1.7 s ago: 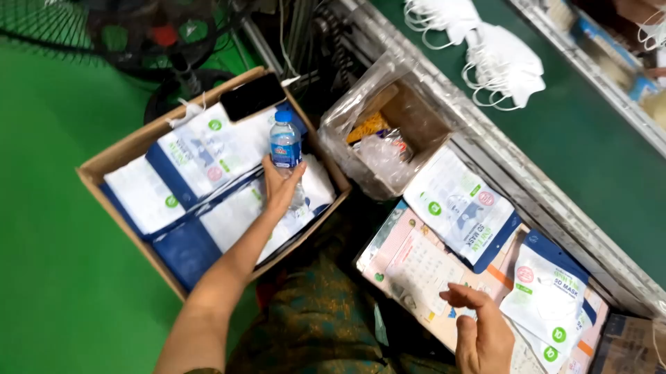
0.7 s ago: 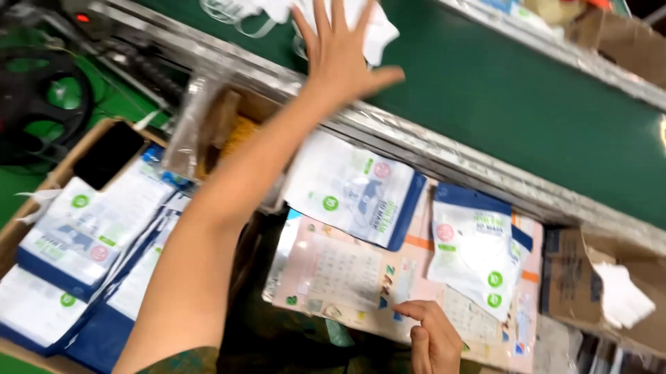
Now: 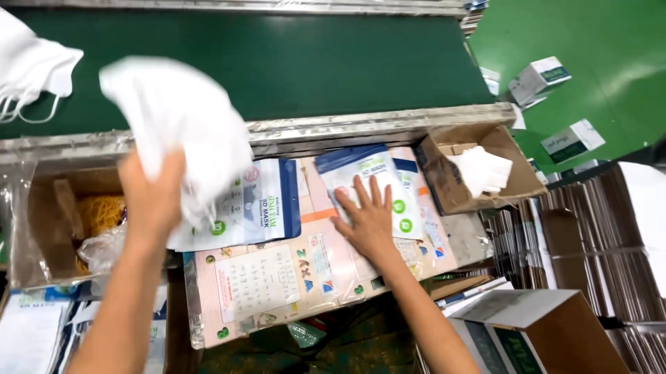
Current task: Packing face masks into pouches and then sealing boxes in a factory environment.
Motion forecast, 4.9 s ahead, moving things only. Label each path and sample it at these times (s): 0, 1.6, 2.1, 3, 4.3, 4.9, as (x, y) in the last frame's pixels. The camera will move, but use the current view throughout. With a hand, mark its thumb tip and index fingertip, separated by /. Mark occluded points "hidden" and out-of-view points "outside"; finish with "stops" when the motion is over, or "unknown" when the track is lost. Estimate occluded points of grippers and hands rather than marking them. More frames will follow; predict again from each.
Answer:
bunch of white face masks: (182, 130) (332, 289) (342, 304) (392, 247) hidden hidden
white and blue mask pouch: (250, 205) (250, 205) (250, 205) (273, 230) (367, 272) (357, 294)
stack of filled mask pouches: (369, 192) (391, 203) stops
right hand: (334, 219)/(339, 192) (362, 301)/(389, 257) (346, 299)/(347, 271) (371, 269)/(389, 242) (374, 288)/(373, 281) (380, 299)/(378, 284)

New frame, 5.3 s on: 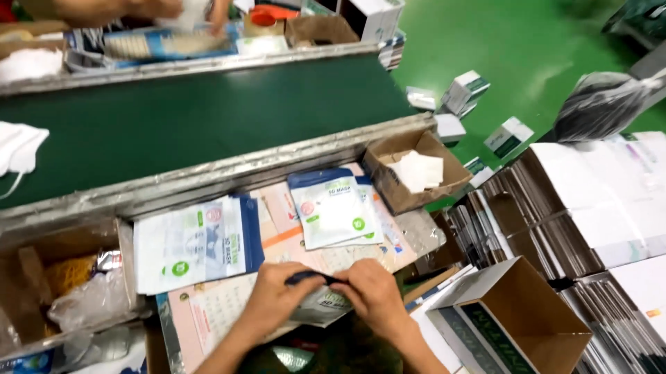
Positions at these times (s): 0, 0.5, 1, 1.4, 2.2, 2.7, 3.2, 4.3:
bunch of white face masks: (17, 151) (17, 151) (17, 151) (91, 127) (322, 298) (284, 259) (290, 274) (303, 261)
white and blue mask pouch: (317, 298) (329, 210) (339, 202) (345, 197) stops
white and blue mask pouch: (198, 244) (198, 244) (198, 244) (198, 244) (198, 244) (198, 244) (198, 244) (192, 257)
stack of filled mask pouches: (335, 210) (340, 223) (343, 210) (347, 200) stops
left hand: (318, 279)/(314, 278) (304, 233)/(268, 205) (244, 204)/(209, 170) (138, 153)/(97, 129) (249, 276)/(255, 248) (303, 275)/(300, 263) (293, 304)/(284, 279) (245, 237)/(238, 235)
right hand: (337, 290)/(343, 271) (339, 216)/(358, 198) (347, 214)/(370, 184) (322, 233)/(324, 209) (339, 247)/(338, 220) (325, 256)/(329, 245) (329, 285)/(333, 229) (314, 266)/(323, 240)

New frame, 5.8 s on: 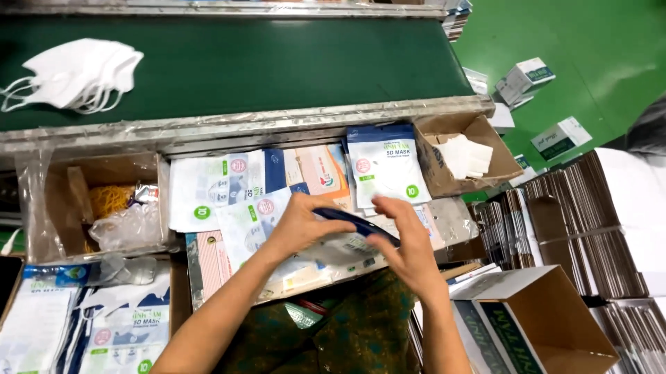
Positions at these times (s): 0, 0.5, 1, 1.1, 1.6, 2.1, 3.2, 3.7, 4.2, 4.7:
bunch of white face masks: (85, 73) (85, 73) (85, 73) (85, 73) (115, 11) (255, 151) (327, 205) (288, 245) (319, 214) (311, 244)
white and blue mask pouch: (349, 237) (351, 196) (369, 148) (379, 161) stops
white and blue mask pouch: (258, 234) (258, 234) (226, 176) (225, 173) (224, 183) stops
left hand: (351, 229)/(351, 217) (329, 174)/(328, 172) (234, 184)/(240, 166) (224, 170)/(231, 154) (168, 65)/(146, 39) (294, 174)/(302, 144) (293, 192)/(288, 191) (310, 199)/(315, 191) (326, 244)/(321, 215) (314, 255)/(306, 222)
right hand: (370, 230)/(371, 215) (363, 211)/(411, 163) (376, 151)/(389, 129) (371, 151)/(382, 131) (370, 172)/(374, 159) (331, 167)/(334, 138) (389, 199)/(390, 185) (343, 237)/(336, 222) (345, 213)/(361, 195) (329, 248)/(329, 217)

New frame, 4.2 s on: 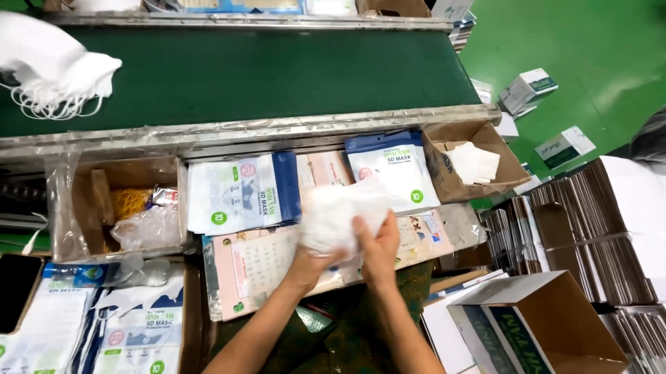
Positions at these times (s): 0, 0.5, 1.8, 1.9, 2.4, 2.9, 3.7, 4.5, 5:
bunch of white face masks: (343, 218) (330, 253) (355, 220) (343, 222) (333, 218) (369, 250) hidden hidden hidden
white and blue mask pouch: (242, 193) (242, 193) (241, 193) (242, 194) (284, 197) (361, 254) (367, 250) (378, 191) (375, 216)
stack of filled mask pouches: (393, 176) (393, 176) (393, 176) (393, 176) (393, 176) (393, 176) (393, 176) (372, 187) (377, 199)
left hand: (339, 250)/(334, 222) (327, 260)/(320, 228) (282, 179)/(276, 174) (278, 179)/(275, 176) (315, 213)/(305, 178) (355, 252)/(358, 204) (359, 231)/(353, 223) (364, 186)/(360, 179) (363, 243)/(346, 177)
right hand: (359, 220)/(374, 203) (342, 254)/(342, 224) (349, 241)/(353, 222) (341, 243)/(344, 224) (335, 227)/(340, 209) (374, 269)/(366, 253) (386, 243)/(397, 236) (382, 187)/(400, 175) (380, 241)/(403, 191)

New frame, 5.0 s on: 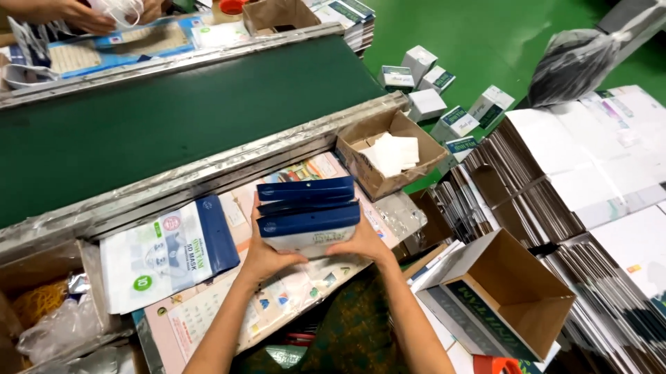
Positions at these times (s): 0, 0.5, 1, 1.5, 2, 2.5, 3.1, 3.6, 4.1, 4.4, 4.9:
bunch of white face masks: hidden hidden hidden (59, 155) (40, 156) (260, 255) (264, 245) (279, 269) (300, 280) (315, 241) (301, 225)
white and blue mask pouch: (310, 231) (547, 239) (514, 302) hidden hidden hidden (480, 292) stops
white and blue mask pouch: (169, 255) (169, 255) (169, 255) (169, 255) (169, 255) (169, 255) (169, 255) (169, 255) (169, 255) (167, 262) (222, 223)
stack of filled mask pouches: (308, 213) (553, 234) (514, 306) hidden hidden hidden (480, 292) stops
left hand: (309, 260)/(274, 199) (434, 279)/(436, 233) (474, 314)/(472, 312) (331, 201)/(327, 178) (77, 163)/(54, 150) (236, 242)/(231, 217) (276, 261)/(273, 247) (289, 289)/(268, 262) (303, 285)/(298, 273) (220, 227)/(204, 223) (243, 240)/(242, 236)
right hand: (327, 251)/(337, 195) (544, 267)/(559, 257) (505, 314)/(504, 285) (459, 291)/(447, 274) unknown

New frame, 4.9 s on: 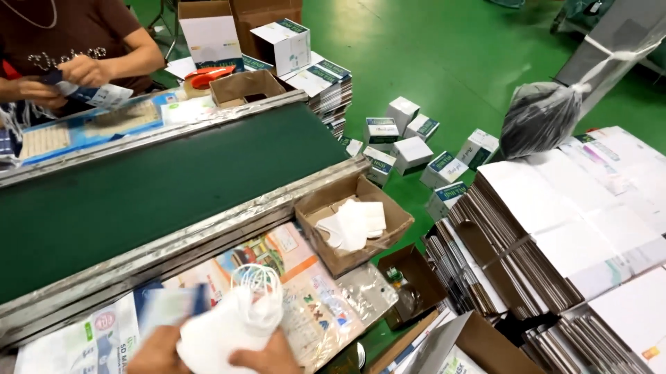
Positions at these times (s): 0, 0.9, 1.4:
bunch of white face masks: (234, 324) outside hidden
white and blue mask pouch: (169, 312) outside outside
left hand: (186, 334)/(185, 329) outside outside
right hand: (234, 354)/(250, 305) outside outside

